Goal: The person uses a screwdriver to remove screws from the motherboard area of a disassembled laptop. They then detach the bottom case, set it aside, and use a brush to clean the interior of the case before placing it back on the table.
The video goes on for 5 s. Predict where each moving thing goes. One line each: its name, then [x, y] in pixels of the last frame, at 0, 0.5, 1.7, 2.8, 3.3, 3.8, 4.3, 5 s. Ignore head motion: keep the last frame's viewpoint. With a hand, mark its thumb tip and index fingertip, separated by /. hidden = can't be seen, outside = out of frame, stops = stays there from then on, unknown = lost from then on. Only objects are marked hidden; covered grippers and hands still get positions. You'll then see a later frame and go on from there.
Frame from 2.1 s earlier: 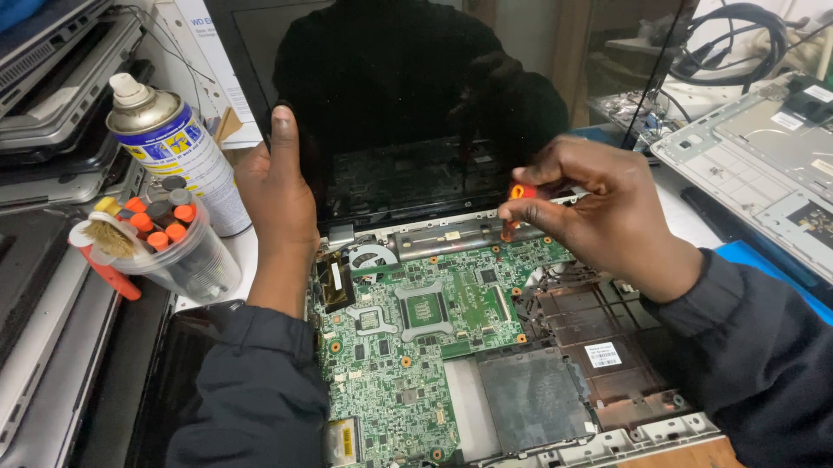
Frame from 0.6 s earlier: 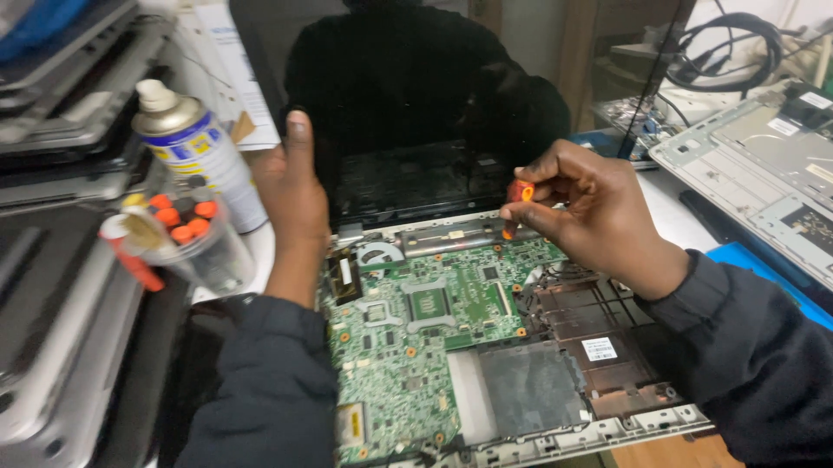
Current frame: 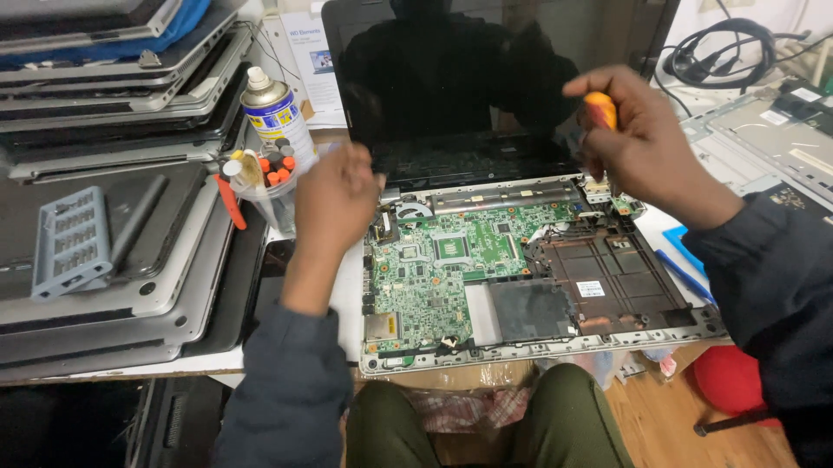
orange-handled screwdriver: [597, 124] [425, 197] [412, 197] [420, 179] [421, 172] [421, 175] [420, 178] [399, 220]
thin black cable with connector: hidden hidden [372, 201] [378, 165] [385, 180] [386, 167] [378, 165] [361, 205]
left hand: [380, 179]/[366, 161] [359, 235]/[366, 215] [357, 206]/[372, 194] [372, 190]/[382, 188] [378, 194]/[386, 189] [376, 194]/[386, 190] [371, 196]/[382, 192] [357, 202]/[368, 198]
right hand: [593, 143]/[571, 88] [421, 207]/[400, 197] [386, 203]/[382, 200] [395, 190]/[388, 193] [392, 183]/[385, 185] [393, 187]/[384, 185] [393, 191]/[384, 189] [385, 226]/[372, 222]

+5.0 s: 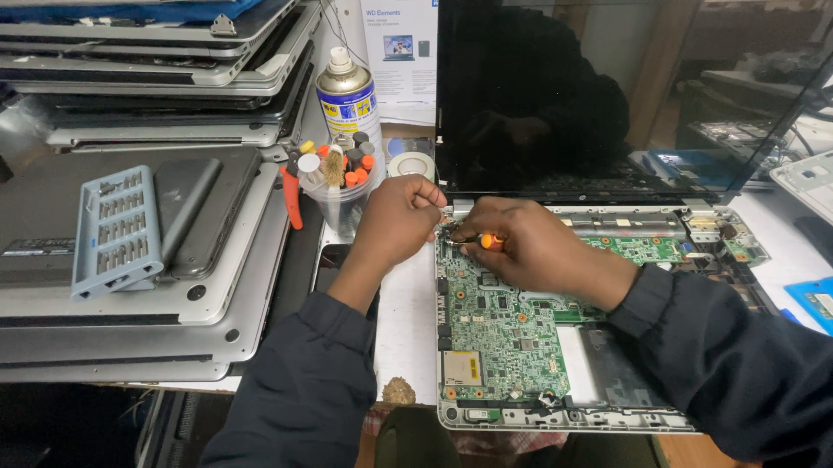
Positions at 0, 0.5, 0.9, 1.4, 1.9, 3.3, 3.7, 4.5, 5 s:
orange-handled screwdriver: [488, 242] [480, 258] [480, 258] [485, 248] [483, 256] [479, 274] [488, 256] [491, 255] [514, 234]
thin black cable with connector: [436, 217] [426, 211] [423, 211] [416, 208] [420, 212] [430, 224] [421, 222] [421, 231] [432, 234]
left hand: [433, 214]/[444, 210] [434, 228]/[438, 215] [434, 230]/[438, 218] [432, 216]/[437, 206] [439, 226]/[440, 217] [433, 243]/[436, 228] [437, 233]/[433, 225] [440, 241]/[439, 225] [428, 239]/[454, 232]
right hand: [471, 248]/[455, 241] [467, 260]/[456, 250] [469, 263]/[460, 254] [466, 251]/[462, 250] [469, 259]/[463, 254] [477, 273]/[462, 271] [477, 261]/[464, 254] [471, 262]/[455, 256] [499, 239]/[483, 228]

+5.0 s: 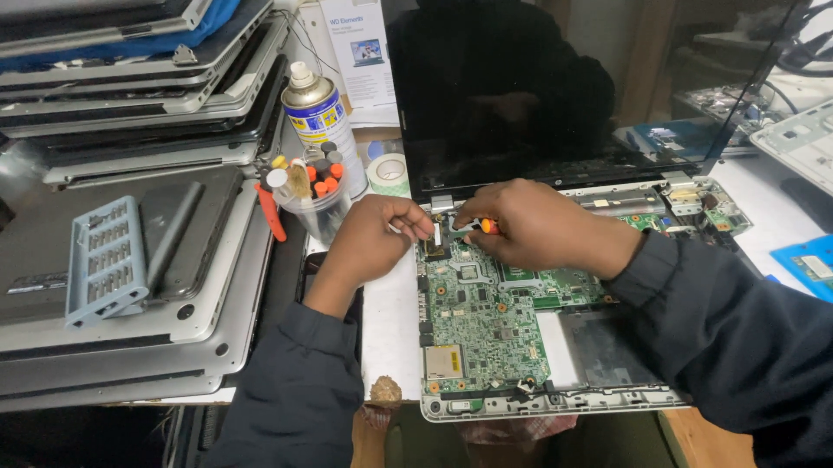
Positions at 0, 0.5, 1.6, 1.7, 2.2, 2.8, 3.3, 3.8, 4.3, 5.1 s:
orange-handled screwdriver: [488, 226] [465, 271] [461, 277] [460, 276] [459, 270] [462, 271] [470, 263] [468, 264] [470, 266] [479, 240]
thin black cable with connector: [411, 234] [415, 281] [427, 259] [426, 259] hidden hidden hidden hidden hidden hidden
left hand: [409, 238]/[433, 229] [420, 243]/[419, 228] [429, 246]/[433, 227] [427, 241]/[437, 225] [422, 305]/[440, 294] [430, 299]/[438, 296] [434, 301]/[440, 299] [436, 303]/[441, 307] [434, 312]/[444, 311] [440, 316]/[445, 301]
right hand: [473, 233]/[459, 223] [451, 273]/[432, 273] [451, 280]/[437, 285] [447, 281]/[437, 284] [446, 282]/[437, 279] [450, 283]/[429, 276] [463, 275]/[426, 257] [464, 277]/[431, 257] [462, 277]/[433, 259] [465, 260]/[448, 238]

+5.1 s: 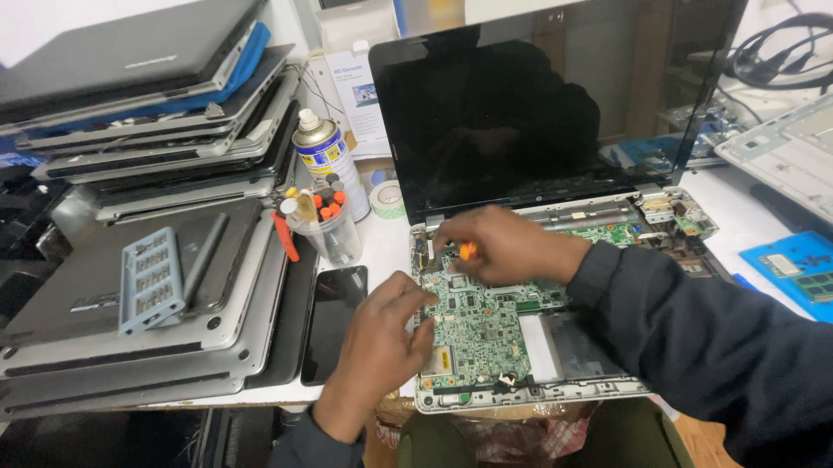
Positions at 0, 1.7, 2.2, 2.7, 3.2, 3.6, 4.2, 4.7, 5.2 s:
orange-handled screwdriver: [466, 251] outside [790, 319] [764, 314] [750, 303] [750, 303] [719, 312] stops
left hand: [431, 319]/[436, 306] [426, 282]/[424, 229] [474, 263]/[458, 210] [454, 242]/[436, 182] [446, 248]/[463, 204] [452, 250]/[461, 214] [507, 376]/[531, 312] [503, 400]/[541, 334] [515, 406]/[548, 332]
right hand: [454, 269]/[439, 250] outside outside/[789, 269] [774, 276]/[758, 286] [739, 288]/[734, 281] [743, 293]/[718, 300] [703, 318]/[690, 305] [708, 331]/[688, 310] [706, 328]/[683, 310]

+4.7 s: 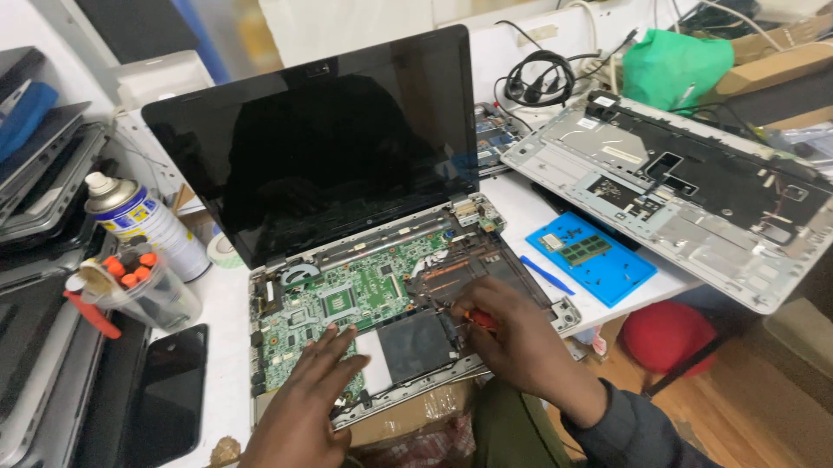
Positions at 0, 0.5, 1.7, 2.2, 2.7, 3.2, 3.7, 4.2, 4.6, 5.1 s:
left hand: [344, 430]/[369, 360] [350, 434]/[368, 357] [343, 431]/[367, 358] [345, 430]/[368, 359] [346, 432]/[368, 358] [342, 427]/[370, 360] [369, 423]/[369, 358] [376, 436]/[369, 356] [368, 421]/[368, 356] [356, 422]/[366, 358]

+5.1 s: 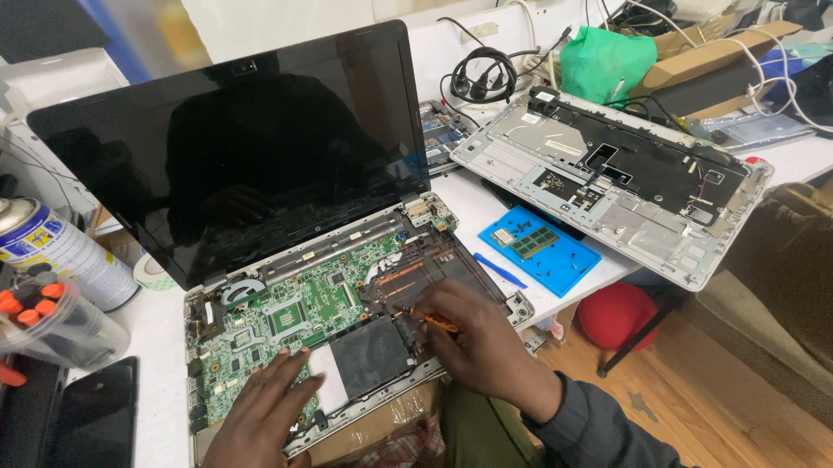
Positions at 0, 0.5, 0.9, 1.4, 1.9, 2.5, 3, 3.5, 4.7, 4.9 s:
orange-handled screwdriver: [436, 321] [436, 320] [437, 323] [437, 322] [436, 322] [435, 322] [425, 327] [442, 333] [439, 230] [420, 254]
open laptop with exposed motherboard: [312, 260] [312, 260] [312, 260] [312, 260] [312, 260] [312, 260] [312, 260] [312, 260] [311, 286] [310, 282]
left hand: [316, 442]/[322, 373] [327, 447]/[324, 371] [321, 444]/[325, 371] [308, 444]/[324, 373] [313, 447]/[324, 372] [303, 455]/[324, 374] [291, 451]/[335, 395] [293, 453]/[340, 413] [280, 361]/[287, 333] [333, 310]/[340, 292]
right hand: [427, 325]/[415, 320] [426, 323]/[413, 324] [431, 324]/[414, 321] [432, 323]/[413, 324] [428, 324]/[413, 326] [426, 321]/[412, 319] [420, 324]/[402, 323] [429, 334]/[409, 330] [427, 250]/[421, 237] [411, 266]/[395, 253]

